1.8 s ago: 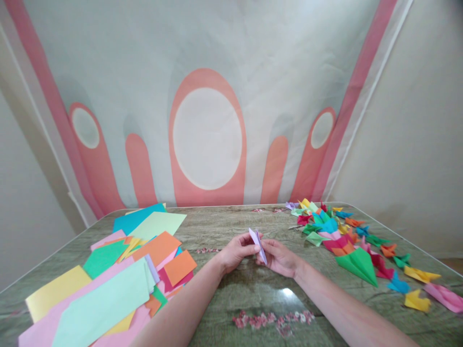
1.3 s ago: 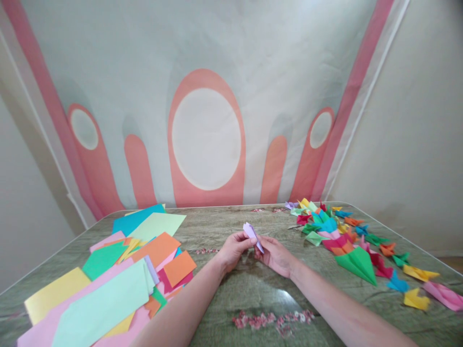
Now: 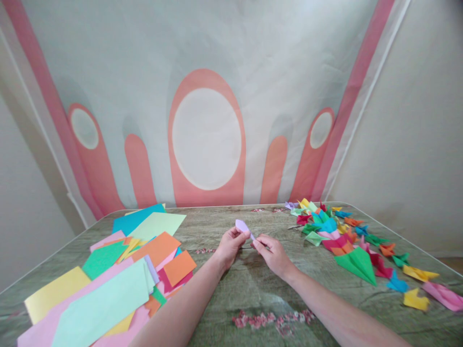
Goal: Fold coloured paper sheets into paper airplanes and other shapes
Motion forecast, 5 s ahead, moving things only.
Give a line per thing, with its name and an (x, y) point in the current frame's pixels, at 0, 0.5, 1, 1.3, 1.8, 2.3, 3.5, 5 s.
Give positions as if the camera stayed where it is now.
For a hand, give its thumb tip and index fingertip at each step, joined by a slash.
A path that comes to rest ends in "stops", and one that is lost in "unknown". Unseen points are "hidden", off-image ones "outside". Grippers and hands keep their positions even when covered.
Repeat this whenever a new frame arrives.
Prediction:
left hand: (249, 233)/(246, 235) (251, 235)/(248, 237) (256, 238)/(258, 240) (255, 236)/(256, 240) (254, 237)/(256, 240) (247, 230)/(251, 229) (251, 234)/(249, 237) (251, 235)/(247, 239)

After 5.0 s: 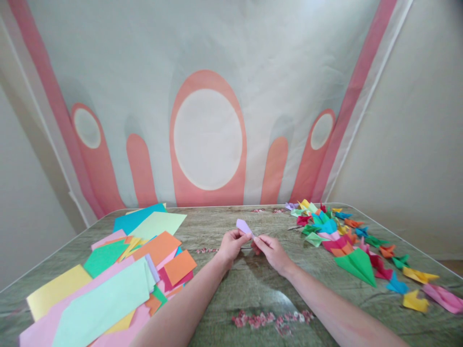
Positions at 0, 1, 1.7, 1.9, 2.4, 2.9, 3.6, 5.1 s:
lilac paper airplane: (245, 228) (245, 228) (251, 230) (252, 229) (258, 229) (260, 232) (263, 235) (264, 234)
left hand: (252, 235)/(248, 239) (254, 236)/(256, 239) (258, 242)/(258, 249) (258, 241)/(259, 248) (255, 237)/(254, 250) (254, 237)/(260, 242) (252, 238)/(255, 234) (249, 233)/(251, 233)
right hand: (255, 239)/(253, 248) (255, 239)/(255, 248) (259, 235)/(258, 238) (258, 236)/(257, 238) (259, 237)/(257, 235) (258, 239)/(255, 234) (256, 240)/(257, 233) (259, 238)/(259, 230)

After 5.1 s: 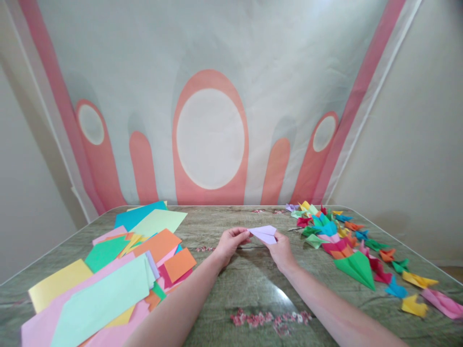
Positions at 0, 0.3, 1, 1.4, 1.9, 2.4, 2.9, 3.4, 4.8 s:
left hand: (249, 232)/(251, 233) (249, 231)/(250, 231) (247, 231)/(248, 233) (246, 231)/(246, 233) (256, 243)/(254, 238) (252, 238)/(251, 238) (253, 239)/(251, 238) (250, 236)/(249, 237) (255, 242)/(254, 234)

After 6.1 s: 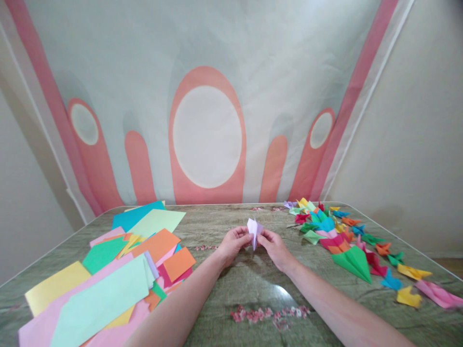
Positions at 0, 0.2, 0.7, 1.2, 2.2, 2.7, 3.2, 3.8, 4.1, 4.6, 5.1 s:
lilac paper airplane: (254, 231) (256, 229) (258, 226) (259, 227) (260, 227) (261, 228) (261, 232) (263, 240) (268, 241) (304, 254) (356, 266)
left hand: (254, 235)/(254, 233) (260, 244)/(258, 234) (256, 235)/(252, 228) (260, 243)/(255, 230) (251, 232)/(245, 223) (249, 232)/(242, 222) (252, 230)/(259, 229) (261, 244)/(261, 237) (267, 246)/(262, 235) (274, 255)/(270, 240) (275, 257)/(272, 244)
right hand: (256, 236)/(254, 238) (257, 234)/(253, 235) (259, 232)/(256, 234) (258, 233)/(255, 234) (258, 233)/(256, 235) (259, 233)/(257, 236) (265, 238)/(263, 235) (271, 243)/(268, 247) (275, 259)/(273, 250) (319, 267)/(318, 267) (378, 284)/(374, 282)

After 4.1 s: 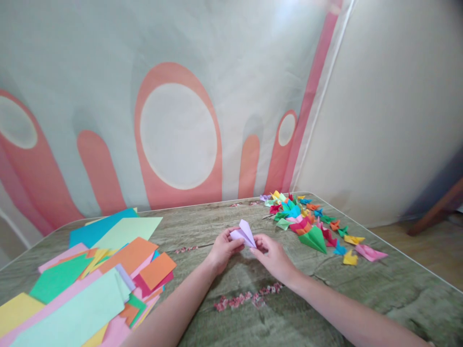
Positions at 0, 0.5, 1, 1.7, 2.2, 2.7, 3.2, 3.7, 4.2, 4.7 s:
lilac paper airplane: (245, 234) (276, 241) (316, 244) (317, 245) (318, 246) (319, 249) stops
stack of pale green and lilac paper: (76, 313) (76, 313) (76, 313) (76, 313) (76, 313) (76, 313) (76, 313) (76, 313) (74, 324) (80, 321)
left hand: (244, 239)/(240, 230) (251, 246)/(247, 234) (251, 248)/(249, 237) (252, 249)/(251, 240) (252, 250)/(251, 241) (253, 250)/(251, 241) (234, 237)/(235, 228) (137, 260)/(138, 251) (86, 291)/(77, 289) (93, 295)/(89, 287)
right hand: (251, 250)/(250, 242) (288, 250)/(287, 250) (331, 255)/(329, 253) (329, 257)/(328, 257) (331, 258)/(331, 257) (300, 279)/(293, 276) (231, 251)/(225, 248) (228, 249)/(223, 248) stops

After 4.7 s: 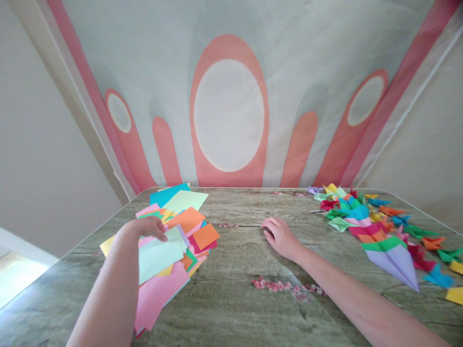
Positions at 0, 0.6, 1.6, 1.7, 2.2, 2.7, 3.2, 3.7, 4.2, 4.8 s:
stack of pale green and lilac paper: (161, 254) (164, 243) (191, 234) (191, 235) (192, 237) (193, 237) (192, 236) (183, 236) stops
pale green paper sheet: hidden hidden hidden hidden hidden (198, 239) (205, 237) (261, 233) (279, 230) (275, 230)
left hand: (164, 239)/(161, 232) (171, 223)/(170, 217) (201, 213)/(202, 211) (201, 214)/(203, 211) (202, 216)/(204, 212) (205, 214)/(207, 211) (202, 213)/(205, 209) (192, 214)/(192, 211) (272, 249)/(276, 234) (271, 239)/(272, 245)
right hand: (267, 232)/(262, 229) (267, 231)/(262, 229) (217, 250)/(213, 235) (210, 252)/(207, 235) (205, 249)/(208, 230) (210, 237)/(218, 225) (216, 227)/(220, 231) (272, 225)/(273, 218) (290, 226)/(293, 214) (296, 235)/(292, 244)

